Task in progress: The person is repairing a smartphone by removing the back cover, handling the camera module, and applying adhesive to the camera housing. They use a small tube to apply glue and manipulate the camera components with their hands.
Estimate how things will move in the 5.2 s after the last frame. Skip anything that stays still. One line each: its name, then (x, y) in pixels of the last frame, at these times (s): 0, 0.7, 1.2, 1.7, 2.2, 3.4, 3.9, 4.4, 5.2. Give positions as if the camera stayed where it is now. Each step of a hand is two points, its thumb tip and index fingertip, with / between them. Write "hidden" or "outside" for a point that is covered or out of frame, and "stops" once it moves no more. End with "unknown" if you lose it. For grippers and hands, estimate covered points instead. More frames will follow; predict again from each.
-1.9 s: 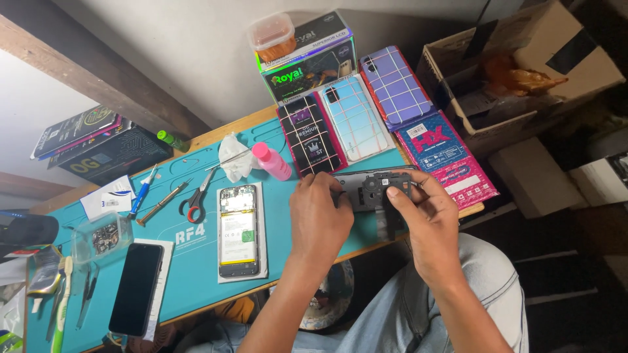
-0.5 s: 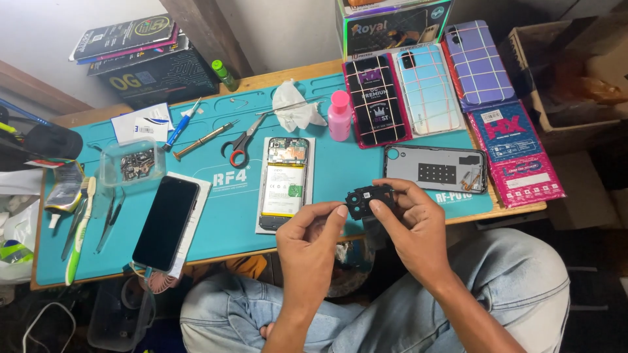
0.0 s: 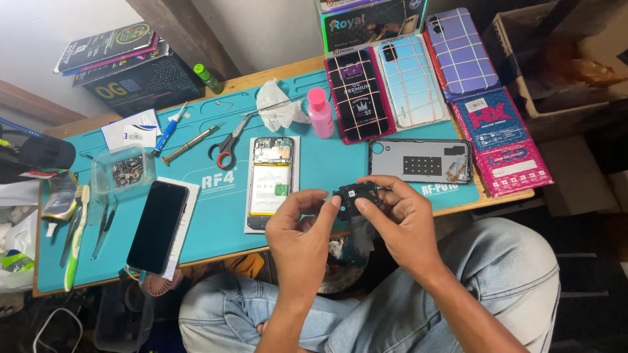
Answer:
black plastic camera housing plate: (359, 202) (373, 207) (373, 197) (365, 200) (363, 208) (377, 194) (372, 192) (362, 193) (359, 194)
small round black camera lens: (341, 207) (354, 202) (355, 191) hidden hidden (364, 187) (360, 184) hidden hidden
left hand: (334, 198)/(330, 195) (343, 202)/(349, 196) (343, 196)/(346, 184) (328, 190)/(352, 173) (336, 191)/(357, 171) (353, 193)/(363, 188) (350, 188)/(353, 182) (356, 185)/(356, 176) (357, 191)/(354, 182)
right hand: (359, 200)/(358, 182) (365, 199)/(364, 181) (374, 196)/(361, 195) (377, 203)/(355, 196) (362, 209)/(352, 196) (366, 195)/(364, 177) (372, 192)/(367, 182) (366, 198)/(361, 181) (365, 199)/(359, 183)

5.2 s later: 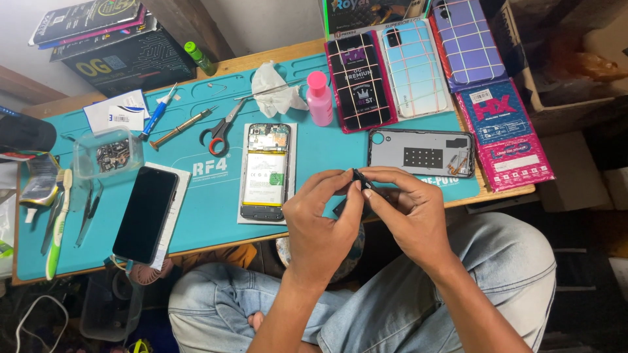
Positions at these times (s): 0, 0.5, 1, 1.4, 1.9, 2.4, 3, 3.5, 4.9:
black plastic camera housing plate: (359, 186) (363, 187) (374, 188) (394, 173) (393, 176) (397, 175) (446, 150) (317, 197) (306, 246)
small round black camera lens: hidden hidden (348, 179) (335, 189) (330, 187) stops
yellow glue tube: (40, 181) (40, 181) (40, 181) (40, 181) (40, 181) (40, 181) (40, 181) (333, 221) (334, 201)
small white glue cap: (30, 215) (30, 215) (30, 215) (30, 215) (30, 215) (30, 215) (111, 244) (227, 287) hidden
left hand: (357, 182)/(355, 173) (353, 179)/(354, 168) (344, 180)/(347, 175) (324, 189)/(326, 188) (278, 190)/(284, 194) (111, 225)/(121, 228) (7, 217)/(16, 218) (211, 288)/(215, 286) (211, 220)/(195, 210)
right hand: (365, 191)/(359, 174) (362, 196)/(359, 173) (382, 180)/(371, 179) (395, 162)/(388, 168) (389, 173)/(388, 166) (391, 169)/(400, 143) (447, 143)/(438, 150) (380, 199)/(350, 193) (345, 204)/(317, 192)

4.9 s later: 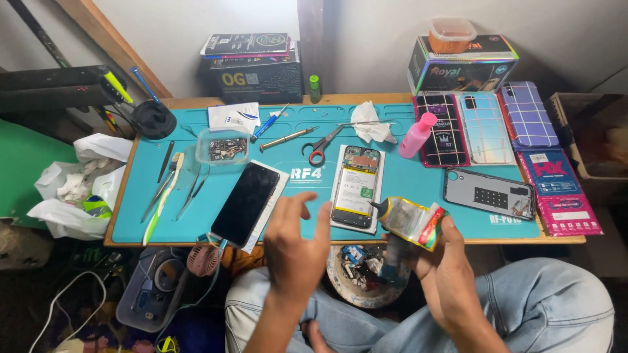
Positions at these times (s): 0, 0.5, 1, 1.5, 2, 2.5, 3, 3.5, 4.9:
black plastic camera housing plate: (397, 251) (386, 211) (416, 222) (418, 235) (404, 220) (412, 230) (421, 233) stops
yellow glue tube: (411, 222) (401, 231) (432, 235) (437, 236) (401, 241) (387, 246) (339, 235) (365, 231) (362, 232)
left hand: (335, 209)/(320, 200) (400, 266)/(404, 248) (343, 242)/(329, 225) (306, 211)/(308, 203) (407, 273)/(404, 264) (393, 269)/(367, 253) (359, 249)/(353, 238) (387, 235)/(385, 226) (384, 235)/(382, 233)
right hand: (446, 217)/(409, 207) (427, 242)/(394, 229) (461, 243)/(440, 241) (462, 239)/(446, 230) (423, 252)/(399, 242) (425, 258)/(407, 238) (421, 238)/(423, 215) (421, 231)/(410, 232) (419, 233)/(406, 229)

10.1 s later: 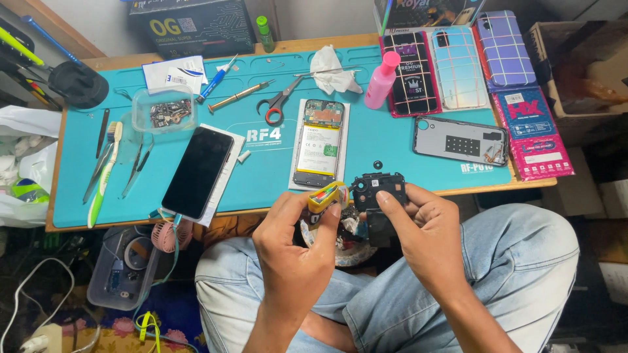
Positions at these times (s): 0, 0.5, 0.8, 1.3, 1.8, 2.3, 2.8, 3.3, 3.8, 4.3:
black plastic camera housing plate: (378, 196) (378, 196) (381, 195) (382, 185) (369, 167) (400, 158) (388, 147) (375, 152) (385, 149) (367, 148)
yellow glue tube: (327, 198) (327, 198) (320, 199) (256, 191) (360, 213) (381, 206) (373, 201) (367, 202) (370, 204) (362, 201)
small white glue cap: (243, 156) (243, 156) (243, 156) (243, 156) (243, 156) (277, 165) (320, 177) (316, 185) (325, 186) (324, 191)
left hand: (331, 204)/(330, 199) (332, 205)/(330, 202) (332, 206)/(330, 199) (256, 210)/(249, 188) (375, 231)/(350, 219) (254, 162)/(248, 145) (315, 170)/(313, 162) (312, 175)/(314, 172) (323, 181)/(322, 179) (324, 172)/(291, 208)
right hand: (381, 193)/(368, 188) (380, 195)/(369, 191) (382, 193)/(370, 190) (382, 190)/(381, 173) (366, 191)/(379, 159) (387, 184)/(415, 155) (374, 174)/(386, 141) (361, 180)/(371, 145) (363, 182)/(386, 137) (349, 179)/(365, 136)

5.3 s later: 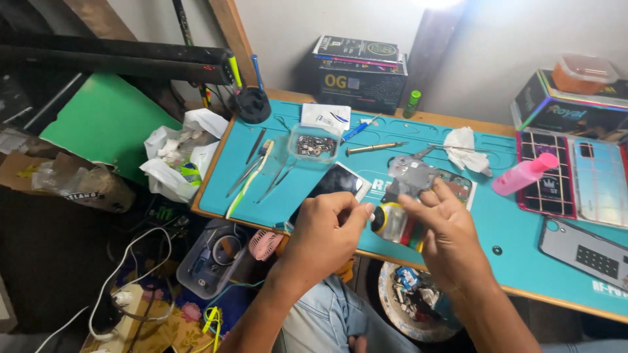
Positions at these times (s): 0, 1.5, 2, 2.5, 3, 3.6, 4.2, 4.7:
black plastic camera housing plate: (412, 177) (475, 246) (528, 249) (586, 238) (578, 248) (584, 246) (562, 247) (564, 246)
small round black camera lens: (496, 250) (496, 250) (496, 250) (496, 250) (503, 248) (512, 245) (544, 254) (551, 256)
yellow glue tube: (397, 224) (263, 122) stops
small white glue cap: (371, 216) (241, 137) stops
left hand: (367, 201)/(349, 230) (380, 316)/(358, 298) (383, 336)/(368, 291) (438, 323)/(429, 312) (491, 249)/(493, 239) (509, 247)/(512, 246) (544, 258)/(547, 249) (550, 260)/(549, 248)
right hand: (406, 199)/(431, 176) (491, 263)/(500, 240) (543, 266)/(539, 241) (598, 242)/(583, 226) (591, 250)/(570, 233) (593, 251)/(574, 235) (573, 252)/(560, 232) (574, 253)/(559, 231)

